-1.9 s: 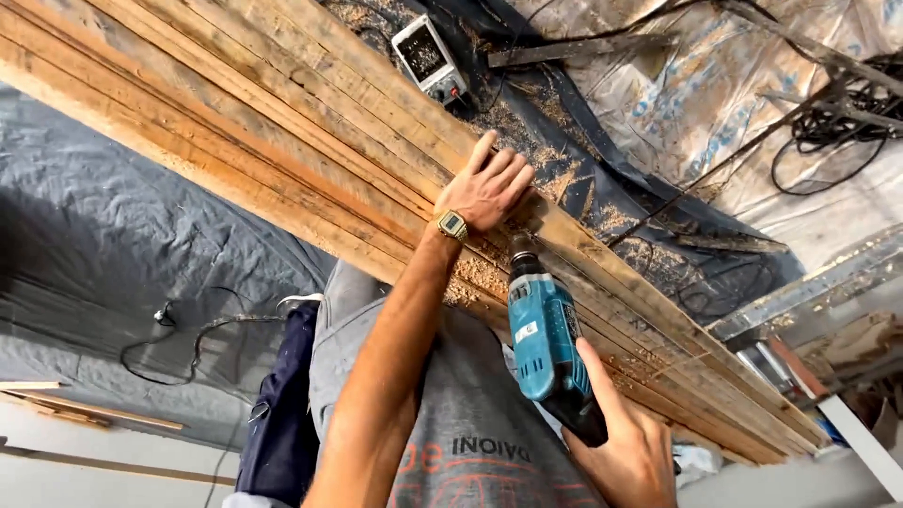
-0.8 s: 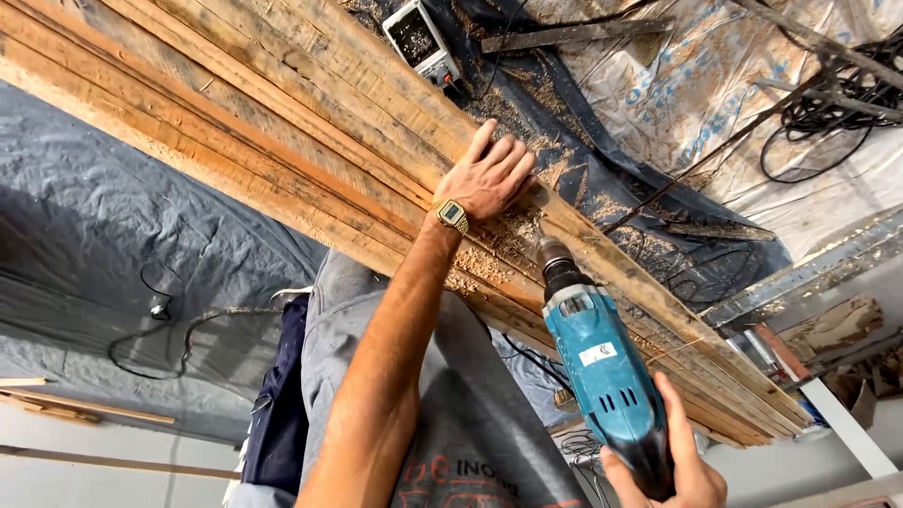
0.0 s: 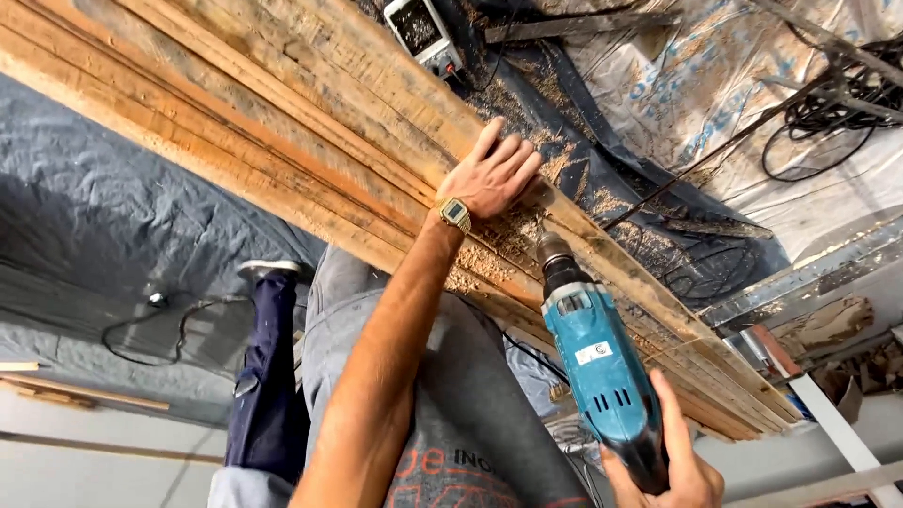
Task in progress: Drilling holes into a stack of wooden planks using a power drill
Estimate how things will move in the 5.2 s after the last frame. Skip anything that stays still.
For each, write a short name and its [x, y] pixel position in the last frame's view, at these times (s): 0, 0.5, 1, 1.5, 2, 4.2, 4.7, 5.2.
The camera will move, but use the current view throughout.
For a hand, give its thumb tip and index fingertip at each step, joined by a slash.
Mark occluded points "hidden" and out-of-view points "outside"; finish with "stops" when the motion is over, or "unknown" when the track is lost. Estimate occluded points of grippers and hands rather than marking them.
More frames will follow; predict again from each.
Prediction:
teal and black power drill: [598, 364] [585, 353] [586, 342] [570, 304] [599, 371] [608, 360] [579, 306] [598, 358]
right hand: [607, 444]/[658, 372] [610, 415]/[637, 353] [628, 422]/[639, 336] [611, 401]/[615, 307] [643, 397]/[622, 412] [661, 455]/[671, 361] [630, 378]/[625, 295] [628, 454]/[659, 361]

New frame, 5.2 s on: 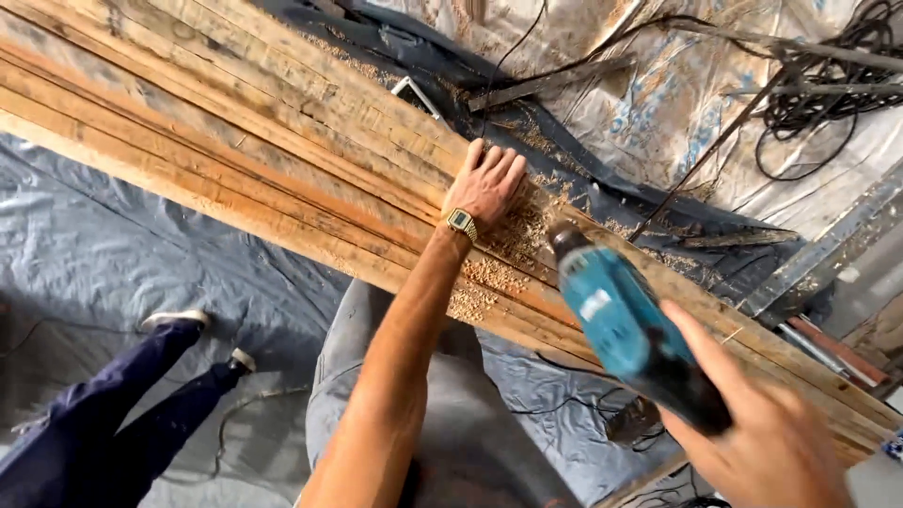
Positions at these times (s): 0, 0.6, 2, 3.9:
teal and black power drill: [622, 320] [565, 459] [390, 420] [55, 341]
left hand: [519, 188]/[516, 172] [456, 310]/[435, 236] [266, 205]/[282, 164] unknown
right hand: [682, 414]/[682, 306] [563, 506]/[595, 456] [382, 453]/[411, 422] [15, 415]/[113, 353]

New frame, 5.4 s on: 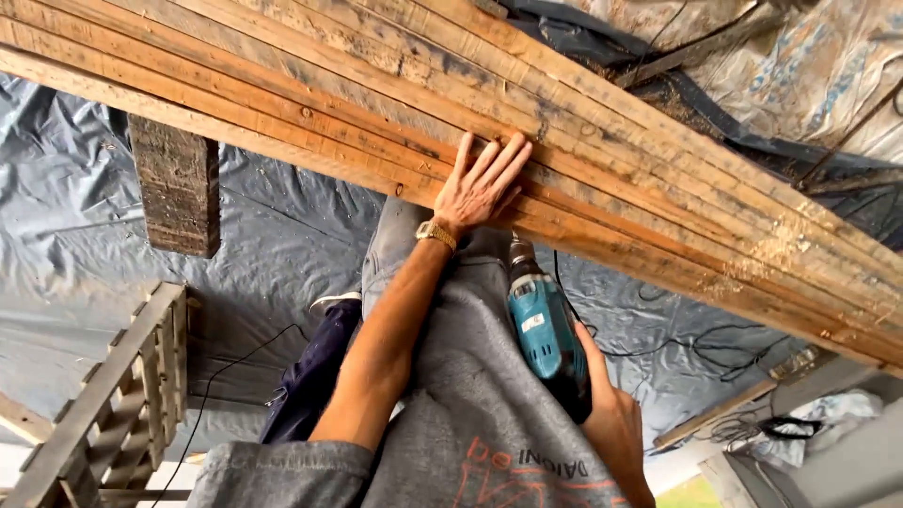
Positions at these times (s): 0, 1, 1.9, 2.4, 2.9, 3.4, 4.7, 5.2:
teal and black power drill: [545, 333] [540, 293] [580, 320] [585, 319] [571, 311] [563, 298] [603, 313] [600, 301]
left hand: [523, 180]/[531, 143] [514, 159]/[508, 123] [518, 156]/[511, 116] stops
right hand: [552, 386]/[584, 319] [546, 349]/[570, 287] [587, 394]/[629, 324] [596, 388]/[633, 313] [595, 362]/[620, 303] [588, 353]/[605, 290] [615, 388]/[654, 309] [619, 369]/[643, 288]

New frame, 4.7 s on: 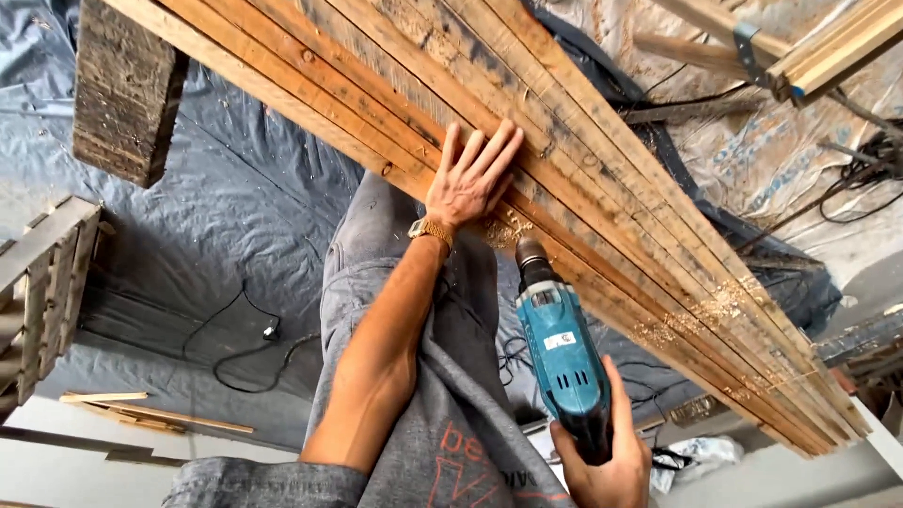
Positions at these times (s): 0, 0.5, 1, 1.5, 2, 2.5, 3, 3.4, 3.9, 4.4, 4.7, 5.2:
teal and black power drill: [562, 353] [563, 341] [547, 329] [538, 295] [549, 328] [581, 343] [586, 312] [582, 308] [563, 292] [556, 281] [567, 309] [617, 321]
left hand: [514, 173]/[519, 134] [512, 173]/[520, 133] [515, 172]/[522, 134] [513, 167]/[524, 133] [492, 168]/[525, 130] [527, 147]/[539, 106] [539, 149]/[544, 103] stops
right hand: [558, 428]/[609, 359] [567, 411]/[605, 338] [551, 392]/[597, 322] [552, 355]/[579, 291] [568, 410]/[599, 333] [579, 415]/[633, 345] [599, 392]/[634, 310] [599, 382]/[628, 302] [583, 354]/[608, 281] [573, 348]/[590, 273] [589, 372]/[614, 301] [624, 405]/[676, 323]

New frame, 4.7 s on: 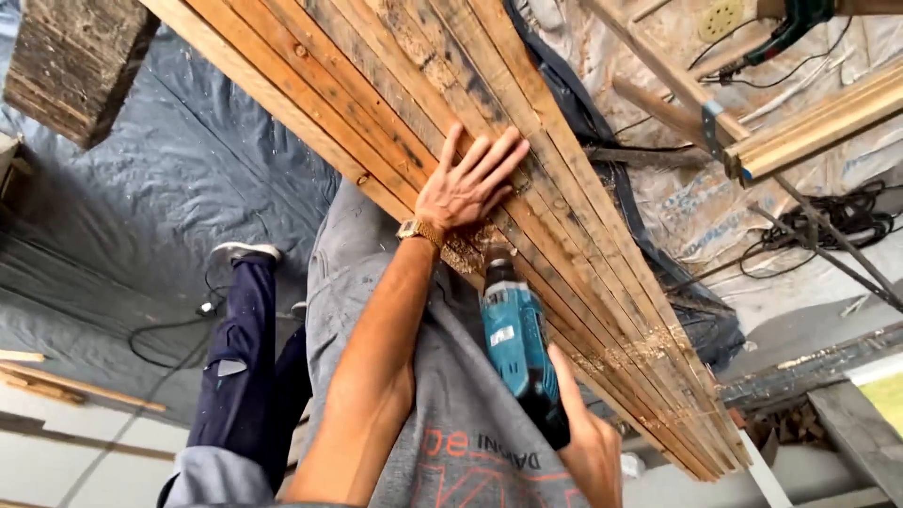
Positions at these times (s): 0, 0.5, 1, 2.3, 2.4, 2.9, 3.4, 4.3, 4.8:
teal and black power drill: [519, 344] [562, 362] [561, 352] [542, 326] [542, 324] [542, 314] [533, 304] [533, 299] [566, 368]
left hand: [513, 185]/[526, 143] [517, 183]/[528, 142] [513, 184]/[526, 144] [517, 182]/[530, 143] [516, 181]/[528, 141] [514, 181]/[527, 138] [517, 180]/[530, 140] [556, 145]/[576, 99] [556, 149]/[578, 98]
right hand: [531, 407]/[562, 342] [558, 441]/[613, 371] [565, 427]/[610, 352] [555, 391]/[582, 315] [555, 394]/[578, 312] [563, 382]/[579, 300] [559, 369]/[563, 288] [544, 382]/[579, 322] [550, 447]/[619, 387]

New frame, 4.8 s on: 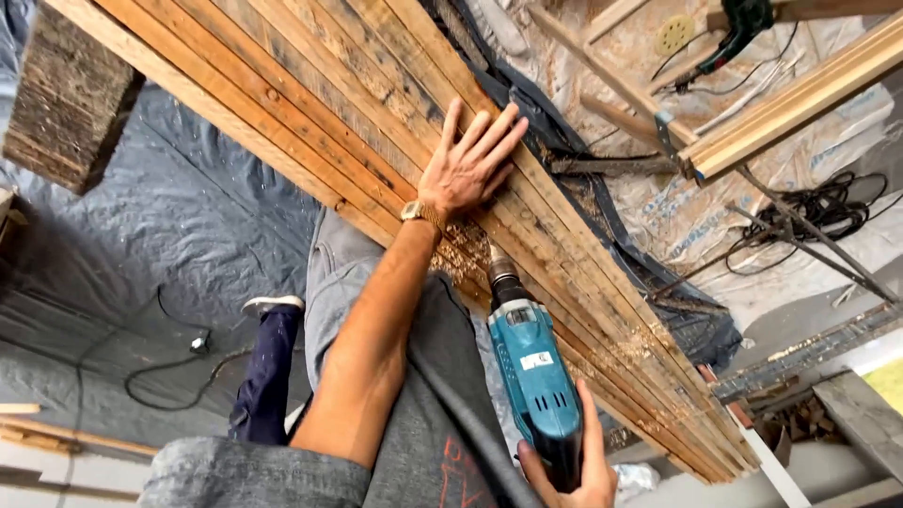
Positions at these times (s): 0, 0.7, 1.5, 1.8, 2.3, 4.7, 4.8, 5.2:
teal and black power drill: [535, 370] [538, 337] [526, 312] [512, 300] [513, 321] [556, 357] stops
left hand: [513, 167]/[527, 121] [513, 162]/[527, 118] [490, 145]/[526, 116] [506, 154]/[526, 119] [507, 165]/[524, 121] [513, 159]/[524, 120] [507, 154]/[523, 118] [488, 143]/[520, 117]
right hand: [524, 445]/[585, 384] [528, 397]/[584, 336] [545, 369]/[570, 307] [529, 357]/[552, 296] [543, 414]/[562, 356] [571, 418]/[608, 360] [574, 413]/[602, 359] [594, 398]/[605, 371]

